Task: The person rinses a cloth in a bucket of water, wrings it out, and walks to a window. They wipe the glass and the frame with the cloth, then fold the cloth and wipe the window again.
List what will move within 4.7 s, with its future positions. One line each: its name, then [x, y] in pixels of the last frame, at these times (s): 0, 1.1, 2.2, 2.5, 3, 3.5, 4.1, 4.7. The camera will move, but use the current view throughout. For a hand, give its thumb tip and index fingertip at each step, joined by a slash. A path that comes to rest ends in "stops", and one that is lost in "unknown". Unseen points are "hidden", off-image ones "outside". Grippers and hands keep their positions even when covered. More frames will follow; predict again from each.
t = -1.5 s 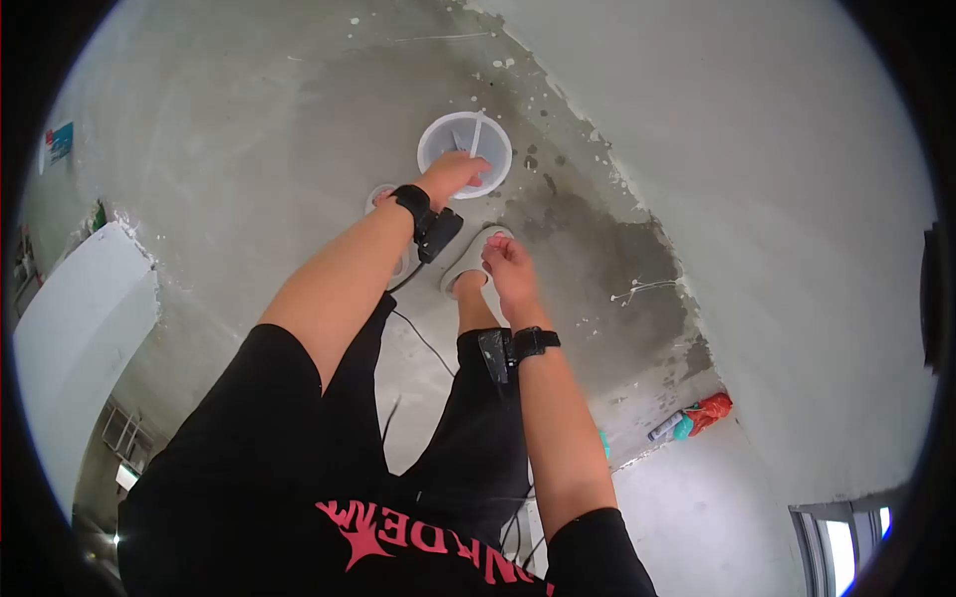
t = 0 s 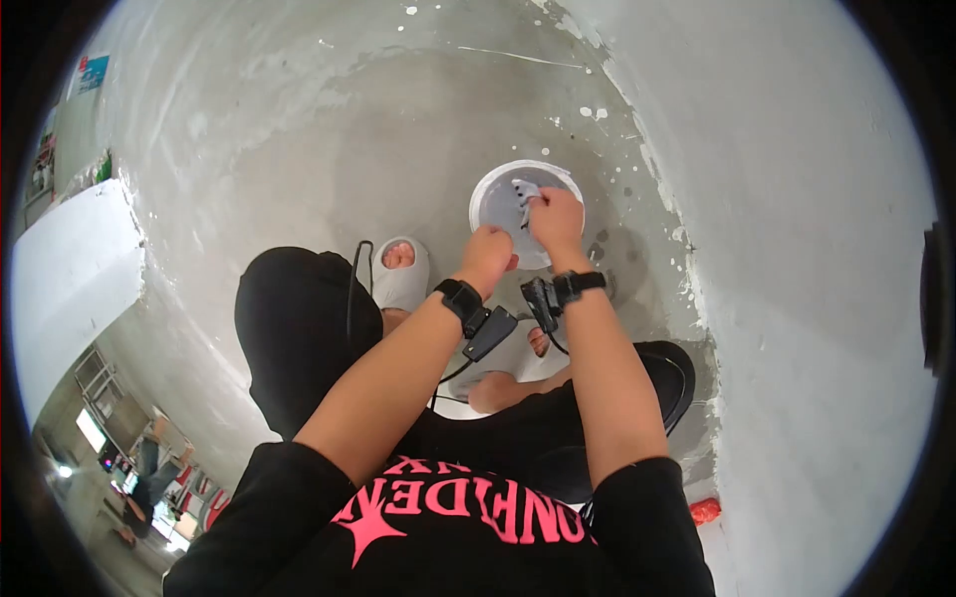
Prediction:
white cloth with dark flower print: [524, 200] [544, 225] [531, 208] [527, 202] [532, 205] [539, 194] [542, 202] [546, 211]
left hand: [507, 224]/[508, 228] [497, 204]/[507, 214] [524, 176]/[534, 185] [529, 187]/[518, 193] [519, 218]/[516, 217] [534, 195]/[528, 195] [525, 210]/[517, 204] [531, 187]/[529, 197]
right hand: [535, 198]/[536, 202] [588, 220]/[583, 228] [528, 199]/[519, 200] [528, 192]/[524, 190] [533, 211]/[539, 201] [535, 201]/[533, 185] [528, 211]/[522, 199] [535, 213]/[533, 200]

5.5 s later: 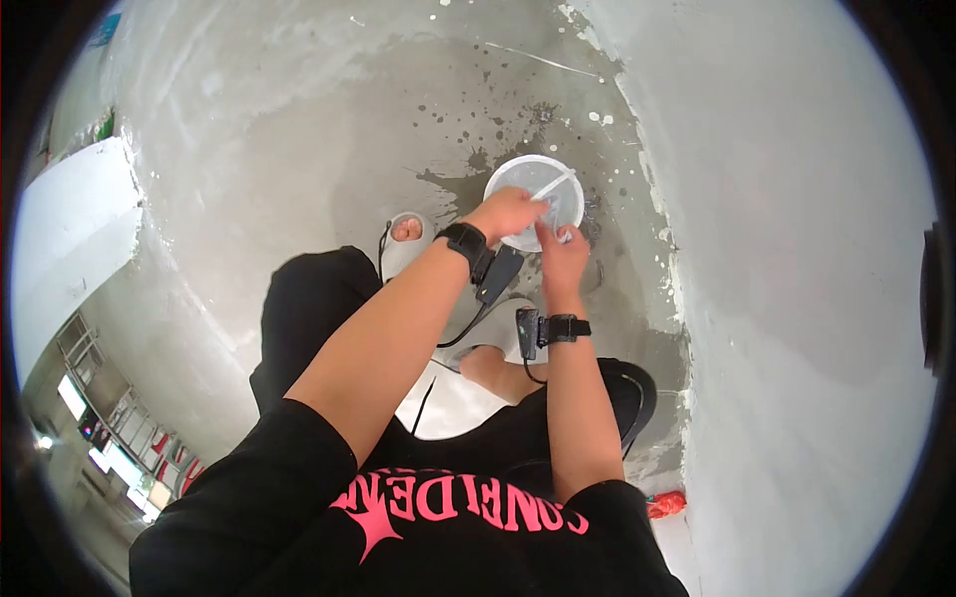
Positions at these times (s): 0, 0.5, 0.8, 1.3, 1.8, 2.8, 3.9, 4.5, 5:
white plastic bucket: [533, 201] [455, 207] [221, 247] [112, 239] [154, 215] [178, 209] [178, 209] [178, 209] hidden
white cloth with dark flower print: [562, 234] [485, 238] [274, 286] [109, 217] [122, 92] hidden hidden hidden hidden
left hand: [546, 204]/[532, 221] [436, 181]/[451, 235] [149, 227]/[204, 257] [88, 247]/[106, 248] [135, 220]/[153, 223] unknown
right hand: [541, 228]/[551, 243] [492, 264]/[502, 282] [277, 297]/[285, 241] [110, 232]/[115, 223] [94, 110]/[122, 80] unknown

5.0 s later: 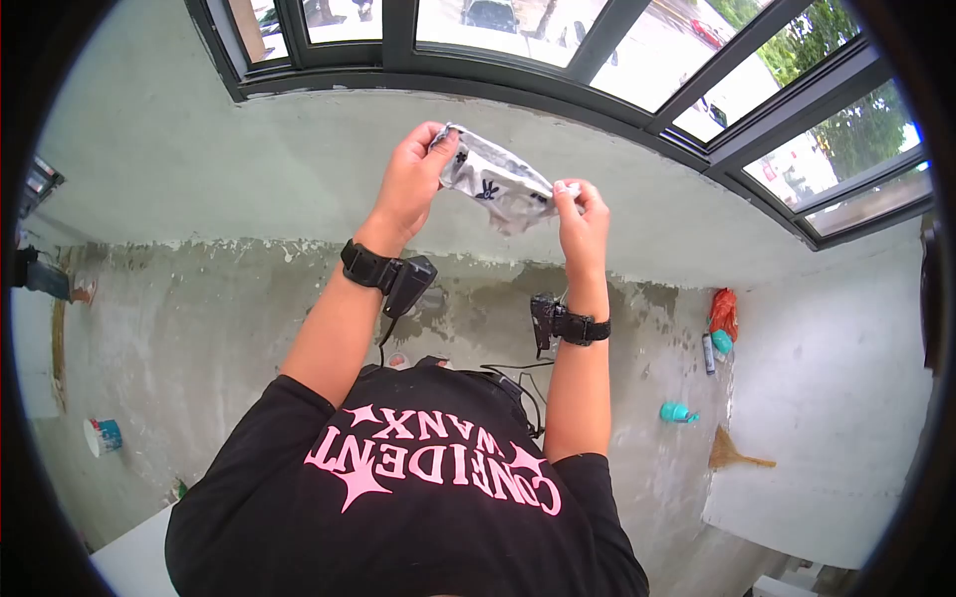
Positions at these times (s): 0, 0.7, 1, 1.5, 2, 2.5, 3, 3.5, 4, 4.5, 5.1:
white cloth with dark flower print: [497, 184] [464, 183] [455, 161] [426, 181] [378, 141] [335, 177] [351, 177] [353, 180] [351, 177] [431, 163] [453, 181]
left hand: [456, 134]/[459, 140] [439, 153]/[412, 145] [429, 134]/[412, 129] [437, 159]/[439, 143] [380, 103]/[381, 110] [323, 133]/[332, 128] [339, 147]/[348, 148] [343, 163]/[352, 158] [346, 130]/[355, 126] [412, 87]/[417, 86] [403, 160]/[409, 132]
right hand: [542, 193]/[548, 182] [510, 154]/[509, 147] [512, 140]/[506, 142] [457, 148]/[462, 132] [590, 102]/[558, 90] unknown

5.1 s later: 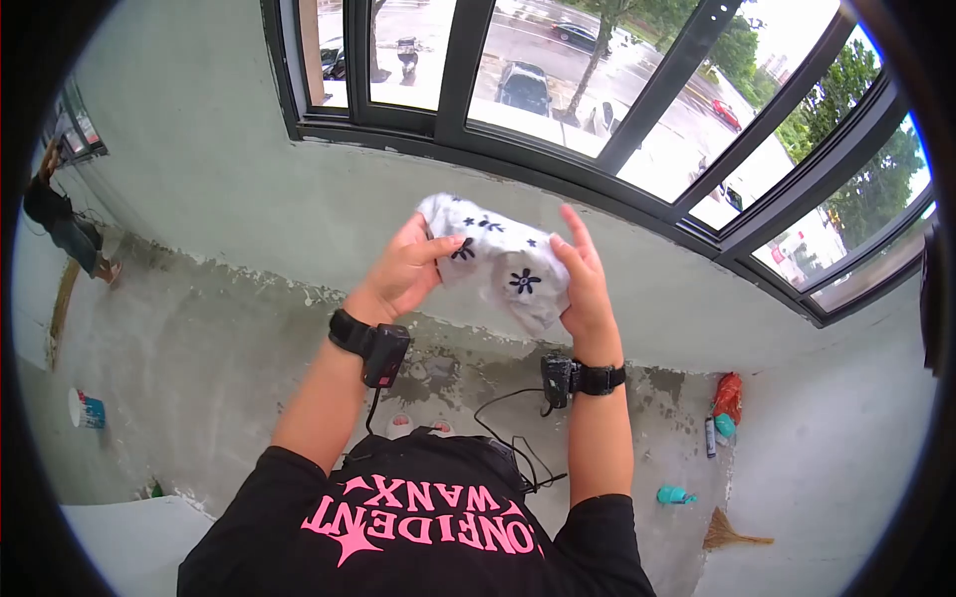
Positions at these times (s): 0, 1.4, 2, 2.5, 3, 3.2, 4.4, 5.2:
white cloth with dark flower print: [496, 257] [446, 203] [515, 171] [485, 145] [352, 140] [301, 148] [321, 91] [464, 54]
dark-framed sliding window pane: [620, 93] [636, 39] [698, 94] [711, 74] outside stops
dark-framed sliding window pane: [505, 67] [505, 67] [505, 67] [505, 67] [505, 67] outside outside outside
left hand: [458, 232]/[462, 207] [425, 186]/[420, 189] [497, 155]/[493, 158] [481, 135]/[478, 132] [348, 133]/[351, 132] [301, 138]/[303, 141] [315, 82]/[313, 84] [422, 64]/[417, 49]
right hand: [557, 239]/[552, 213] [690, 121]/[719, 136] [743, 171]/[769, 180] [750, 188]/[769, 194] [379, 41]/[392, 37] [356, 40]/[367, 42] [367, 78]/[371, 78] [453, 87]/[449, 86]

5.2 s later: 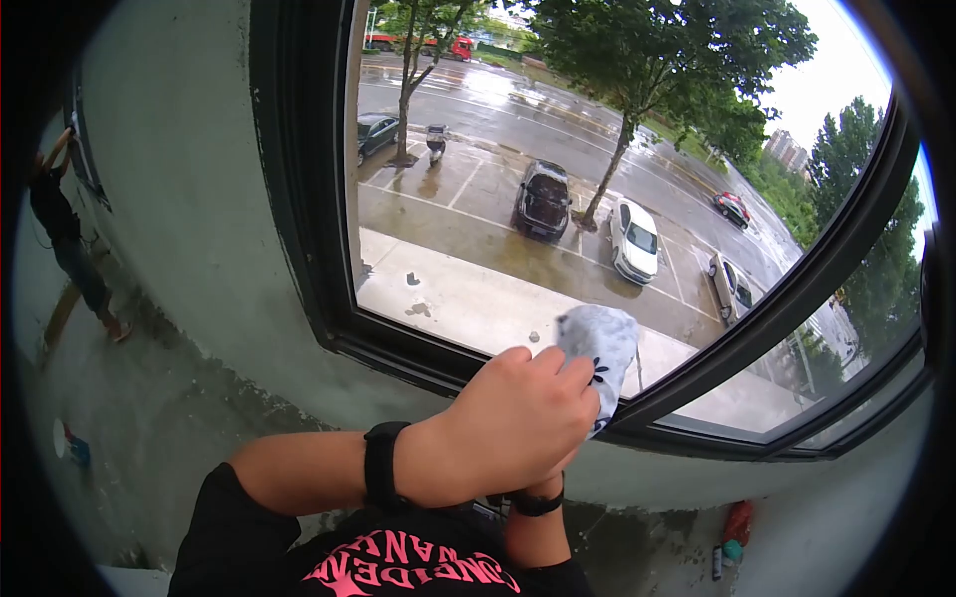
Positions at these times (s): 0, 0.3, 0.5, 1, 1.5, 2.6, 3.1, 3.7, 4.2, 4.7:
white cloth with dark flower print: [597, 355] [582, 344] [692, 412] [676, 111] [515, 158] [429, 199] outside [473, 0] [481, 16] [407, 260]
left hand: [563, 431]/[561, 411] [588, 448]/[604, 423] [592, 520]/[634, 480] [453, 452]/[466, 433] [441, 429]/[446, 415] [379, 416]/[378, 412] [383, 404]/[382, 396] [427, 427]/[431, 418] [392, 402]/[394, 395] [362, 417]/[362, 412]
right hand: [561, 373]/[547, 346] [652, 402]/[654, 366] [736, 452]/[781, 421] [601, 89]/[631, 43] [461, 194]/[451, 144] [375, 237]/[354, 191] unknown

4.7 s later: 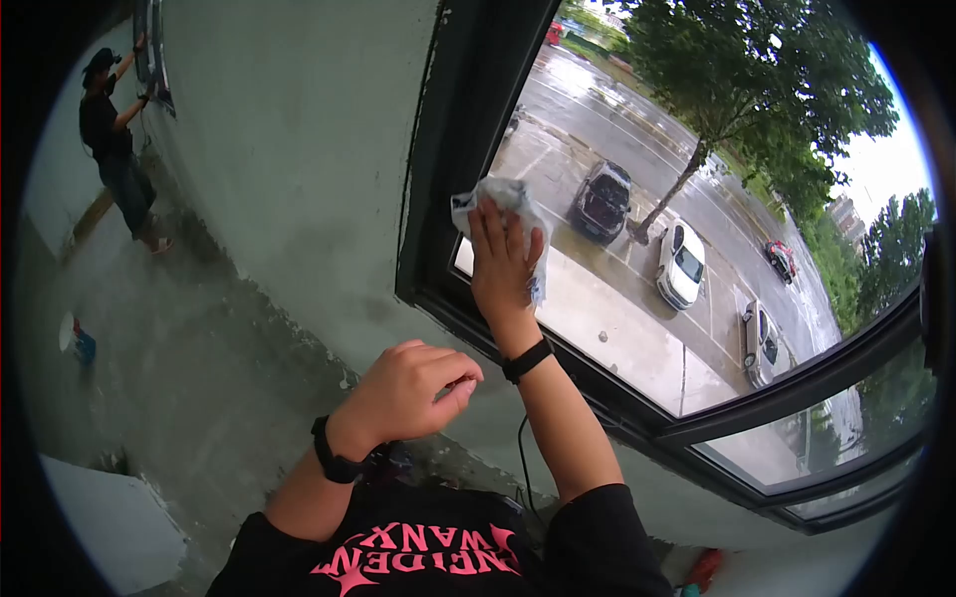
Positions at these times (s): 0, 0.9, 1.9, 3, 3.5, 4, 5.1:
white cloth with dark flower print: [503, 231] [470, 259] [527, 324] hidden [515, 487] [515, 487] [570, 550]
left hand: [471, 387]/[471, 381] [511, 398]/[515, 391] [529, 376]/[524, 370] [577, 452]/[576, 445] [501, 483]/[493, 481] [410, 439]/[409, 438] [633, 536]/[646, 534]
right hand: [490, 249]/[480, 209] [475, 287]/[461, 253] [573, 365]/[565, 330] [680, 512]/[698, 512] [546, 567]/[551, 559] [506, 488]/[502, 494] [660, 557]/[653, 546]

